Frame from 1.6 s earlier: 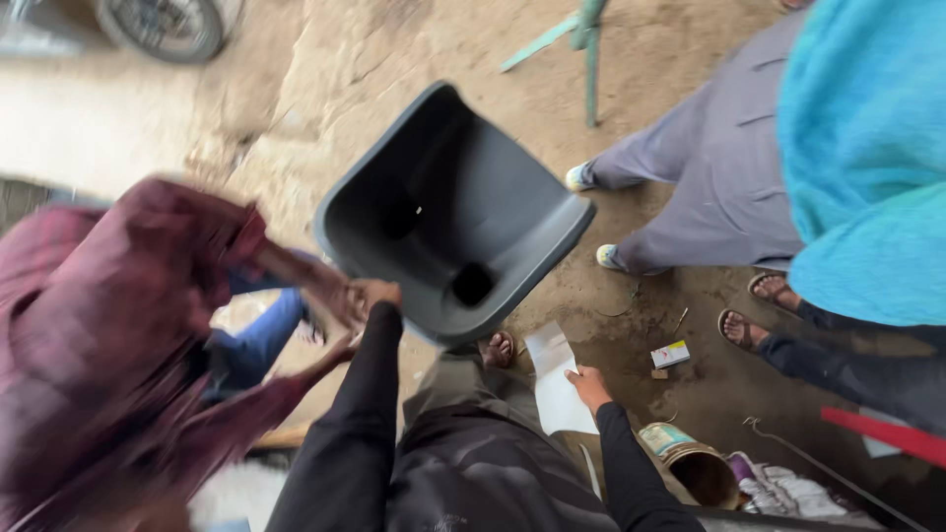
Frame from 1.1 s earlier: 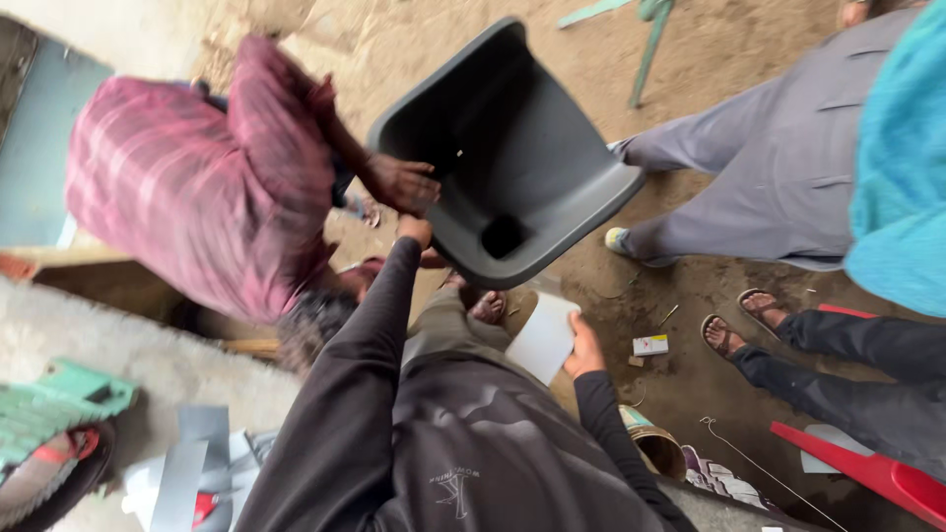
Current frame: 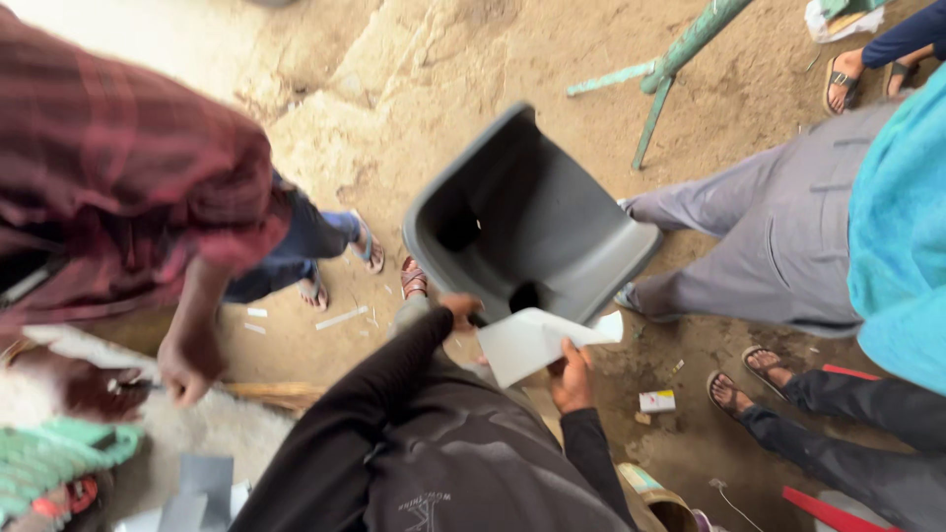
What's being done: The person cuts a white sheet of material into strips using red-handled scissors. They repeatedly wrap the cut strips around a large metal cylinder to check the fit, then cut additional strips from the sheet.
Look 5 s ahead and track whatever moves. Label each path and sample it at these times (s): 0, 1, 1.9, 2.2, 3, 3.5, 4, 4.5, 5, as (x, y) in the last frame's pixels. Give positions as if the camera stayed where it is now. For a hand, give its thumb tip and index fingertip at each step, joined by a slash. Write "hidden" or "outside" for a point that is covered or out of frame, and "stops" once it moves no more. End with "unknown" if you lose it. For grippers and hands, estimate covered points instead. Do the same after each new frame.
dark gray plastic chair: (525, 229) outside stops
white translucent sheet strip: (540, 340) (459, 200) outside outside outside outside outside outside outside
left hand: (478, 331)/(489, 303) (413, 134)/(403, 142) outside outside outside outside outside outside outside
right hand: (567, 340)/(564, 330) (472, 234)/(483, 225) outside outside outside outside outside outside outside

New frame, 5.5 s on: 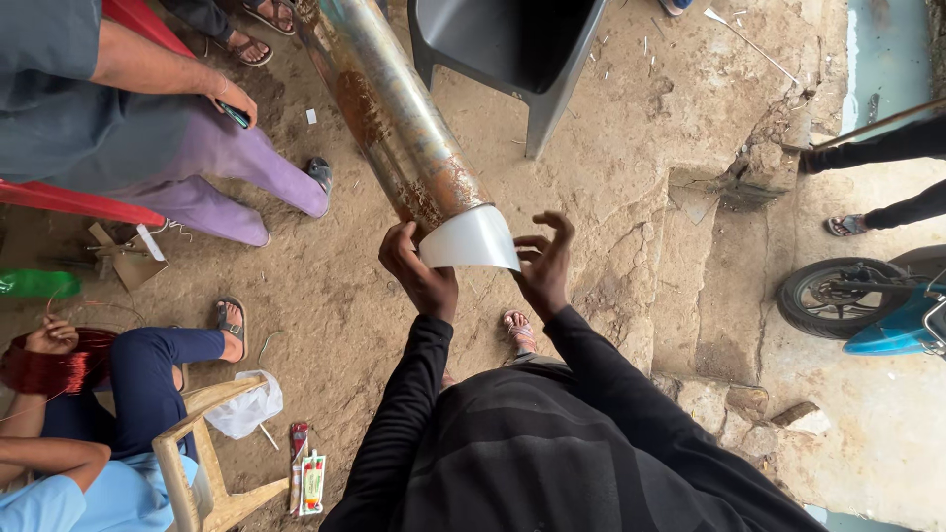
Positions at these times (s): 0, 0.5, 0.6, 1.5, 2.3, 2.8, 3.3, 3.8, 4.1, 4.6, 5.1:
white translucent sheet strip: (470, 241) (461, 227) (459, 230) (458, 227) (463, 214) (455, 217) (447, 220) hidden hidden hidden hidden
left hand: (445, 240)/(411, 224) (428, 215)/(401, 213) (425, 213)/(400, 211) (463, 291)/(458, 264) (470, 251)/(461, 236) (451, 254)/(434, 246) (475, 291)/(441, 238) (463, 276)/(430, 221) (464, 268)/(444, 234) (453, 222)/(447, 211) (461, 207)/(465, 197)
right hand: (494, 256)/(543, 214) (491, 232)/(500, 228) (486, 234)/(506, 225) (481, 284)/(475, 252) (481, 260)/(483, 240) (469, 182)/(480, 177) (468, 215)/(482, 215) (463, 217)/(472, 199) (450, 208)/(460, 186) (459, 205)/(466, 189) (477, 220)/(483, 203)

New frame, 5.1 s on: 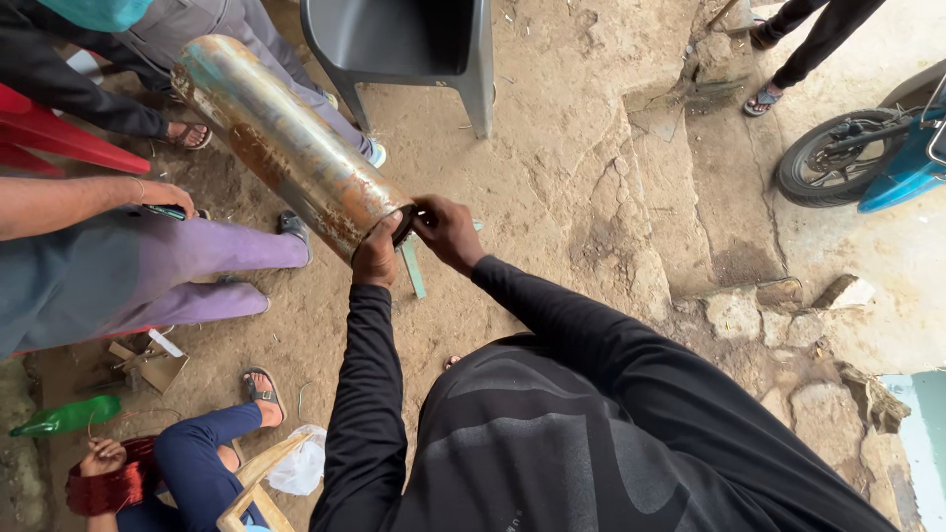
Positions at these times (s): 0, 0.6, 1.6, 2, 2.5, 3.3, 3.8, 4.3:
white translucent sheet strip: hidden hidden hidden hidden (377, 246) (374, 246) (394, 259) (497, 206)
left hand: (392, 210)/(396, 199) (396, 214)/(401, 207) (380, 228)/(380, 229) (380, 222)/(379, 243) (360, 265)/(352, 277) (344, 255)/(345, 263) (384, 285)/(388, 287) (466, 254)/(475, 257)
right hand: (410, 217)/(410, 199) (410, 217)/(407, 211) (407, 229)/(403, 220) (407, 232)/(406, 227) (408, 231)/(407, 229) (395, 236)/(414, 236) (421, 254)/(427, 254) (560, 173)/(555, 180)

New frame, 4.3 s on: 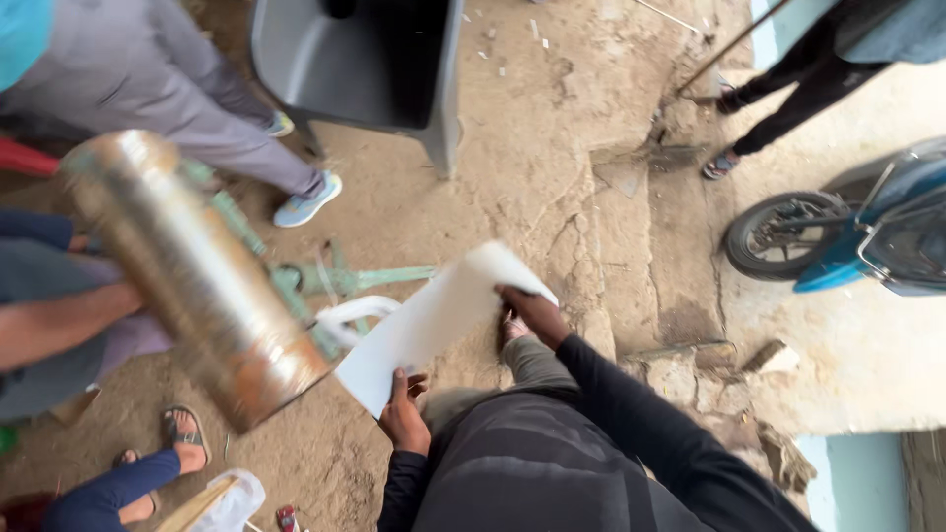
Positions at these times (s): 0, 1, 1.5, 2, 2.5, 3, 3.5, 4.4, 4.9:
dark gray plastic chair: (359, 56) (357, 0) outside stops
white translucent sheet strip: (436, 318) outside (423, 5) (478, 23) (530, 40) (571, 134) (578, 246) (532, 387) outside
red-handled scissors: hidden hidden outside outside outside (530, 92) (553, 221) (479, 478) outside
left hand: (396, 373)/(408, 370) (366, 64)/(378, 63) outside/(410, 4) unknown
right hand: (505, 289)/(501, 291) outside outside outside outside (550, 91)/(539, 92) (559, 214)/(544, 213) (496, 452)/(501, 448) outside

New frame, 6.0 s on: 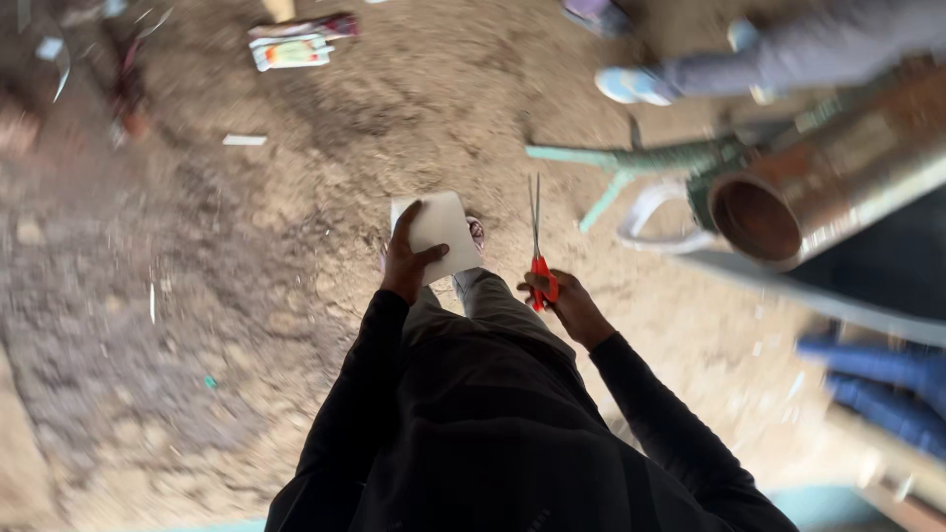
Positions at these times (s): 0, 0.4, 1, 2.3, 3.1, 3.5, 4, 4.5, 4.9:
white translucent sheet strip: (438, 233) (531, 222) (502, 371) (575, 509) (558, 508) (548, 504) (529, 496) (522, 499) (520, 503)
red-handled scissors: (540, 259) (538, 275) (555, 424) outside outside outside outside outside outside
left hand: (445, 254)/(423, 206) (462, 310)/(480, 301) (451, 375)/(485, 342) (527, 509)/(586, 507) (519, 502)/(582, 506) (508, 502)/(570, 499) (489, 500)/(550, 486) (481, 507)/(541, 489) (480, 512)/(532, 485)
right hand: (531, 275)/(526, 281) (505, 280)/(517, 295) (537, 399)/(534, 396) outside outside outside outside outside outside

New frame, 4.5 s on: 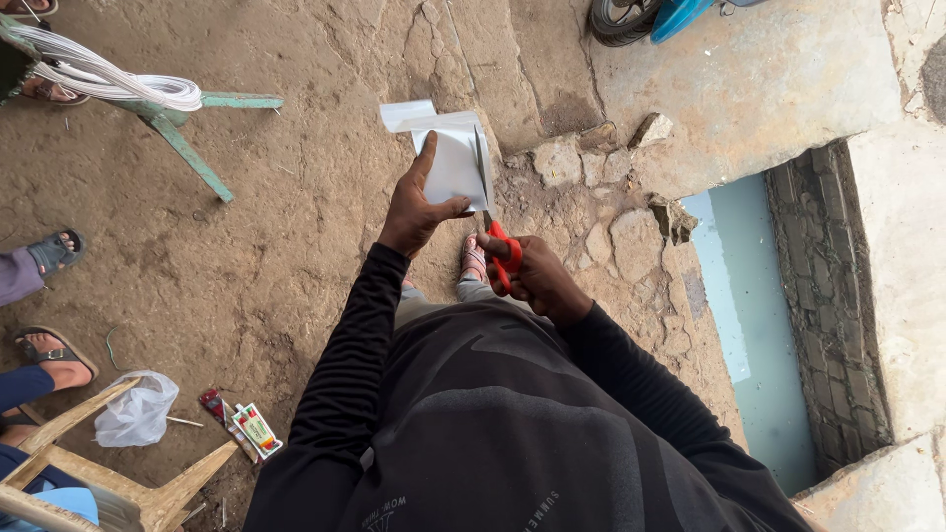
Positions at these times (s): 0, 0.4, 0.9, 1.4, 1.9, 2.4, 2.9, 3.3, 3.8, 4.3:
white translucent sheet strip: (448, 152) (446, 157) (449, 143) (464, 134) (459, 139) (460, 157) (452, 116) (458, 104) (453, 143) (452, 157)
left hand: (466, 199)/(434, 129) (459, 208)/(433, 143) (436, 130)/(434, 100) (466, 171)/(452, 95) (461, 184)/(446, 104) (462, 198)/(444, 109) (464, 140)/(450, 67) (465, 146)/(458, 66) (460, 151)/(452, 63) (451, 157)/(438, 68)
right hand: (484, 237)/(494, 272) (476, 232)/(485, 263) (475, 238)/(476, 257) (494, 228)/(491, 257) (490, 227)/(490, 259) (485, 235)/(482, 256) (498, 239)/(488, 258) (499, 235)/(488, 257) (489, 235)/(475, 246) (483, 242)/(476, 247)

